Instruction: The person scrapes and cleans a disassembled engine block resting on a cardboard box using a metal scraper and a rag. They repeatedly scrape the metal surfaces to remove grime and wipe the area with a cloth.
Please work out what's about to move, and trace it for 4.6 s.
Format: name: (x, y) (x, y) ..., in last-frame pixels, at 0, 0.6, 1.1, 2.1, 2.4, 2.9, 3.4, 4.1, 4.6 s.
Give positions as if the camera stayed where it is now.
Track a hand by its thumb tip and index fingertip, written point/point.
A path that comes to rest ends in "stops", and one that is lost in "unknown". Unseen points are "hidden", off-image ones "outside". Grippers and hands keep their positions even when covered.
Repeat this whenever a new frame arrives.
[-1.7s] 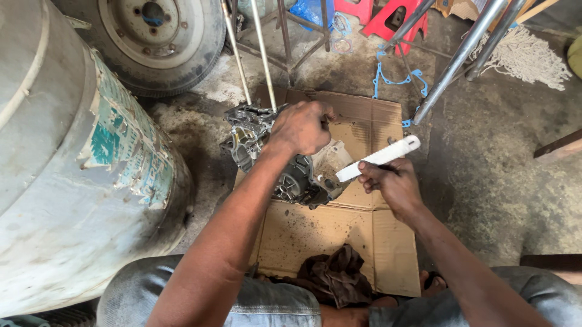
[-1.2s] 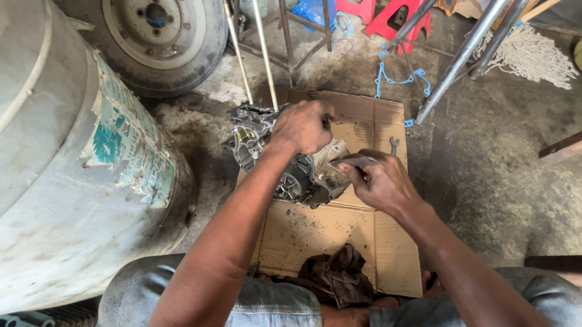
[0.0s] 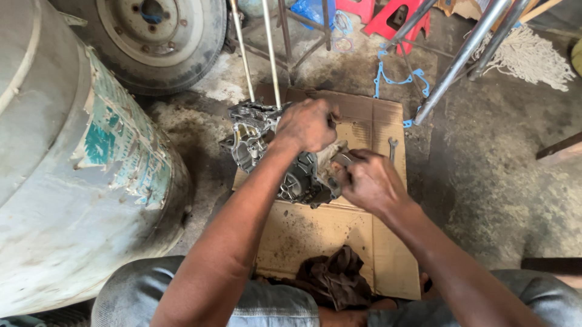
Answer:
flat metal scraper: (344, 159) (348, 156) (361, 155) (371, 156) (367, 162) (379, 161) (378, 163) (368, 171) (371, 172)
right hand: (346, 170)/(352, 173) (353, 168)/(347, 160) (354, 158)/(348, 153) (358, 163)/(357, 162) (358, 171)/(361, 168) (362, 170)/(364, 168) (363, 176)/(372, 189) (355, 177)/(353, 175) (356, 175)/(357, 177)

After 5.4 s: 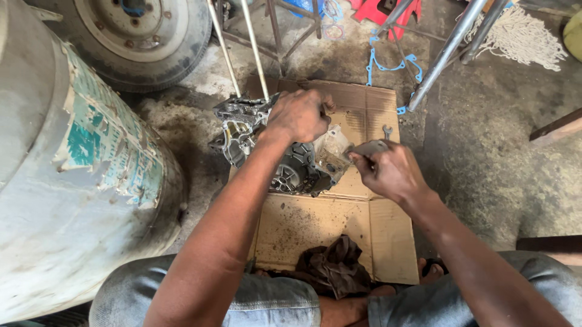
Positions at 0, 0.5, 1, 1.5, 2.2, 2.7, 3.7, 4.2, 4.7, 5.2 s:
flat metal scraper: (367, 149) (360, 143) (360, 144) (352, 143) (345, 139) (351, 137) (350, 147) (353, 134) (353, 135) (354, 144)
right hand: (355, 156)/(354, 155) (349, 155)/(358, 165) (343, 151)/(341, 148) (342, 153)/(337, 154) (336, 155)/(342, 158) (355, 158)/(359, 161) (341, 154)/(334, 153) (335, 152)/(336, 149) (333, 151)/(334, 147) (336, 157)/(342, 156)

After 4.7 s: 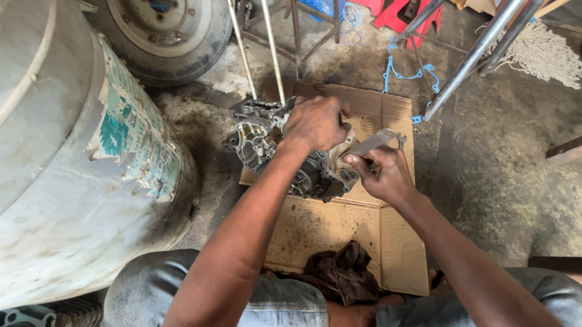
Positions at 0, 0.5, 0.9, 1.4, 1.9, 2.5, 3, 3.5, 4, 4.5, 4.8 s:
flat metal scraper: (369, 144) (369, 153) (373, 145) (378, 161) (388, 155) (384, 162) (394, 147) (388, 153) (376, 156) (417, 126) (379, 136)
left hand: (337, 134)/(347, 116) (340, 134)/(348, 116) (334, 136)/(341, 123) (333, 133)/(344, 117) (339, 132)/(346, 116) (338, 131)/(344, 115) (338, 134)/(340, 115) (336, 133)/(336, 114) (336, 132)/(336, 113) (337, 132)/(339, 115) (337, 131)/(333, 119)
right hand: (349, 159)/(349, 155) (351, 166)/(356, 165) (353, 161)/(354, 160) (355, 170)/(358, 166) (363, 171)/(367, 170) (369, 173)/(370, 167) (366, 166)/(367, 168) (364, 169)/(363, 173) (352, 173)/(357, 177) (387, 148)/(388, 154) (356, 162)/(359, 161)

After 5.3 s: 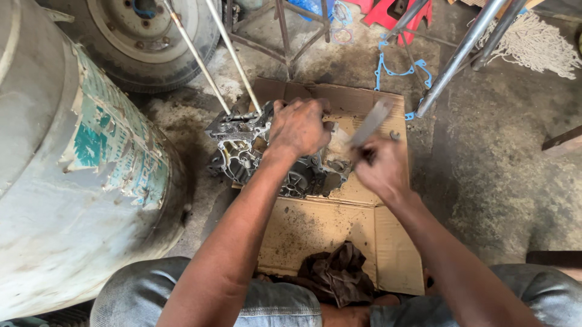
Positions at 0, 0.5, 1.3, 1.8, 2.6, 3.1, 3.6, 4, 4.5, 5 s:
flat metal scraper: (370, 124) (358, 133) (366, 156) stops
dark brown rag: (335, 274) (335, 274) (335, 274) (354, 185) (332, 179) (356, 182) (371, 169) (353, 181) (372, 162) (378, 203)
left hand: (317, 134)/(325, 111) (319, 132)/(326, 110) (319, 132)/(324, 112) (323, 133)/(321, 117) (317, 138)/(319, 121) (316, 136)/(319, 127) (321, 135)/(322, 118) (314, 137)/(324, 105) (318, 135)/(326, 112) (319, 133)/(324, 113)
right hand: (357, 148)/(358, 143) (340, 161)/(344, 155) (367, 228)/(378, 200) (360, 187)/(356, 175) (353, 193)/(329, 169) (383, 184)/(368, 162) (374, 173)/(370, 145) (350, 183)/(338, 165) (366, 183)/(363, 157) (384, 213)/(366, 199)

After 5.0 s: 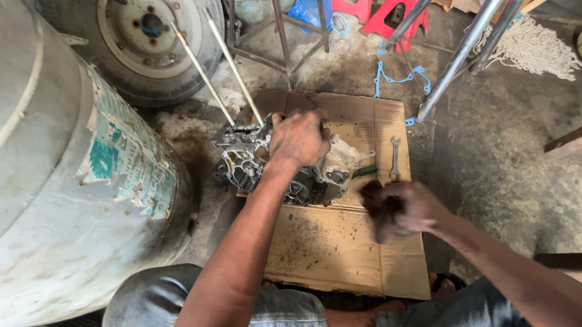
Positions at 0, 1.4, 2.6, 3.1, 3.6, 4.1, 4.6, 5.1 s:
dark brown rag: (381, 207) (370, 217) stops
open-ended steel wrench: (395, 158) (433, 112) (414, 148) (379, 173) (373, 180) (370, 184) (400, 166) (410, 151)
right hand: (387, 217)/(369, 203) (422, 141)/(418, 145) (410, 178)/(401, 177) (411, 202)/(393, 189) (404, 198)/(395, 194) (405, 203)/(389, 195) (397, 199)/(381, 190) (406, 189)/(394, 185)

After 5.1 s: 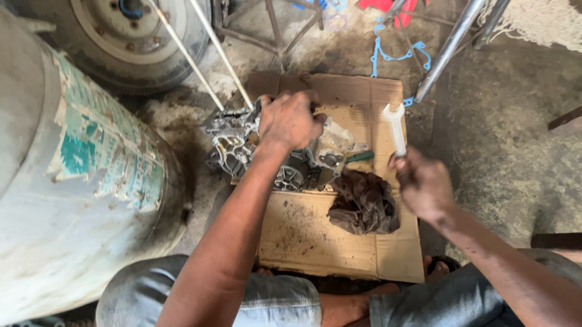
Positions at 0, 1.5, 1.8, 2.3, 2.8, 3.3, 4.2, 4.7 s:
open-ended steel wrench: (397, 134) (362, 166) (368, 159) (361, 170) (362, 170) (363, 171) (397, 131) (386, 138)
right hand: (400, 175)/(388, 171) (397, 179)/(387, 181) (396, 176)/(390, 184) (396, 185)/(385, 181) (391, 177)/(381, 179) (391, 188)/(384, 192) (405, 180)/(393, 168) (398, 175)/(387, 174)

